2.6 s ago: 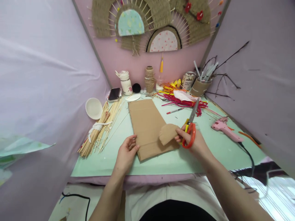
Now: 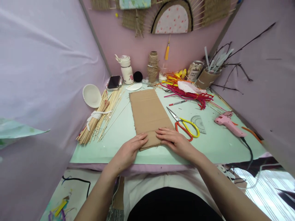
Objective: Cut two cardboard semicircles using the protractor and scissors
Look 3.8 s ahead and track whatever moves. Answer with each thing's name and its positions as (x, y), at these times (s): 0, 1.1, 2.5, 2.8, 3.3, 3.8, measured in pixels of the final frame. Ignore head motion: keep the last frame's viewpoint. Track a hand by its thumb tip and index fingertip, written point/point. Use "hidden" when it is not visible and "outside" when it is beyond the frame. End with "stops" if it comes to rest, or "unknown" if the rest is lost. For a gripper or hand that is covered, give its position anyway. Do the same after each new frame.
left hand: (139, 144)/(151, 138) (142, 144)/(151, 140) (171, 157)/(159, 138) (171, 157)/(158, 138) (147, 151)/(152, 144) (142, 150)/(146, 145)

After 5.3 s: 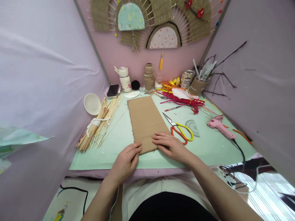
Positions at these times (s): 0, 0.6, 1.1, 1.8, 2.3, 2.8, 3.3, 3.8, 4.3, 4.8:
red pen: (173, 109) (173, 109) (173, 109) (173, 109) (173, 109) (173, 109) (172, 108) (156, 110) (133, 141) (133, 144)
left hand: (137, 152)/(143, 149) (138, 155)/(143, 149) (138, 154)/(143, 149) (141, 153)/(143, 150) (162, 161)/(156, 142) (168, 162)/(154, 141) (167, 160)/(155, 143) (170, 163)/(155, 143) (169, 161)/(154, 143) (168, 161)/(155, 145)
right hand: (159, 145)/(151, 143) (159, 146)/(151, 143) (159, 146)/(151, 143) (160, 146)/(152, 142) (160, 146)/(151, 145) (161, 145)/(152, 142) (172, 110)/(172, 107) (152, 113)/(152, 113) (132, 149)/(131, 150) (133, 150)/(133, 152)

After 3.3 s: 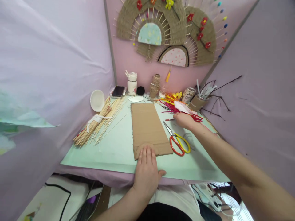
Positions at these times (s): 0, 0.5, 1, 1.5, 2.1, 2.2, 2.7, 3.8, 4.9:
red pen: (172, 119) (160, 118) (133, 144) (133, 147) (132, 148) (132, 148) (133, 145) (138, 136) (146, 134)
right hand: (173, 120)/(174, 118) (157, 120)/(156, 120) (133, 152)/(132, 153) (134, 153)/(133, 155) (134, 154)/(132, 156) (133, 154)/(133, 156) (134, 152)/(133, 154) (136, 142)/(136, 143) (143, 138)/(143, 139)

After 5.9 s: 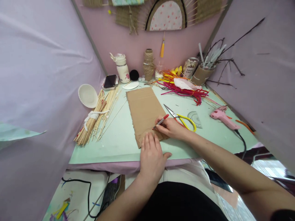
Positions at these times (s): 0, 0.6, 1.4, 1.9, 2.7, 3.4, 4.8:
large rectangular cardboard sheet: (147, 113) (147, 113) (147, 113) (147, 113) (147, 113) (147, 113) (130, 94)
small cardboard semicircle: (148, 136) (148, 136) (148, 136) (148, 136) (156, 136) (183, 104) (183, 104)
red and yellow scissors: (178, 117) (178, 117) (178, 117) (178, 117) (178, 117) (178, 117) (185, 124)
red pen: (160, 122) (173, 129) (182, 137) (198, 144) (174, 139) (174, 115) (186, 93)
left hand: (167, 152)/(155, 134) (167, 151)/(156, 134) (166, 150)/(156, 135) (166, 150)/(156, 134) (154, 155)/(154, 141) (126, 129)/(126, 125) (123, 126)/(121, 115)
right hand: (156, 126)/(156, 128) (163, 132)/(162, 132) (169, 138)/(169, 139) (177, 142)/(176, 144) (162, 140)/(167, 137) (166, 118)/(168, 114) (181, 129)/(183, 128)

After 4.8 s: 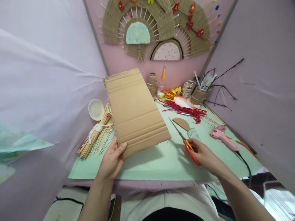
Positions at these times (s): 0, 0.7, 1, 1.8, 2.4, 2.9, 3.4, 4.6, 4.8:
large rectangular cardboard sheet: (135, 110) (137, 105) (134, 108) (136, 111) (135, 112) (137, 112) (139, 112) (148, 110) (152, 109)
red and yellow scissors: (186, 142) (174, 161) (170, 158) (170, 156) (169, 156) (170, 157) (173, 158) (181, 160) (181, 159)
left hand: (127, 141)/(126, 130) (135, 134)/(131, 124) (136, 136)/(131, 126) (136, 138)/(131, 127) (136, 138)/(131, 129) (137, 139)/(132, 129) (137, 138)/(133, 128) (143, 138)/(141, 130) (145, 139)/(143, 129)
right hand: (182, 147)/(184, 146) (180, 174)/(164, 161) (176, 167)/(160, 159) (173, 163)/(160, 157) (171, 164)/(161, 160) (168, 158)/(164, 166) (166, 159)/(173, 169) (175, 163)/(187, 171) (176, 163)/(183, 170)

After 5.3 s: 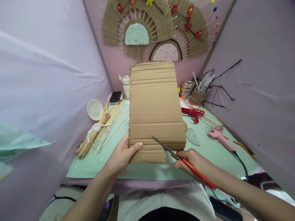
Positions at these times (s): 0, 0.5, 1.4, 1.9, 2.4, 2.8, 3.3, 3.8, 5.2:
large rectangular cardboard sheet: (155, 109) (167, 111) (173, 105) (179, 93) (176, 86) (170, 101) (159, 114) (131, 89) (129, 119)
red and yellow scissors: (180, 158) (179, 160) (163, 148) (166, 140) (165, 138) (163, 140) (190, 154) hidden (175, 143)
left hand: (143, 142)/(142, 128) (146, 144)/(149, 130) (150, 129)/(147, 126) (152, 123)/(150, 121) (149, 125)/(147, 122) (146, 121)/(143, 118) (149, 136)/(140, 146) (148, 112)/(147, 125) (160, 122)/(158, 127)
right hand: (169, 163)/(187, 168) (176, 169)/(178, 169) (165, 148)/(161, 158) (167, 145)/(161, 148) (157, 141)/(165, 149) (166, 139)/(159, 149) (195, 165)/(190, 160) unknown

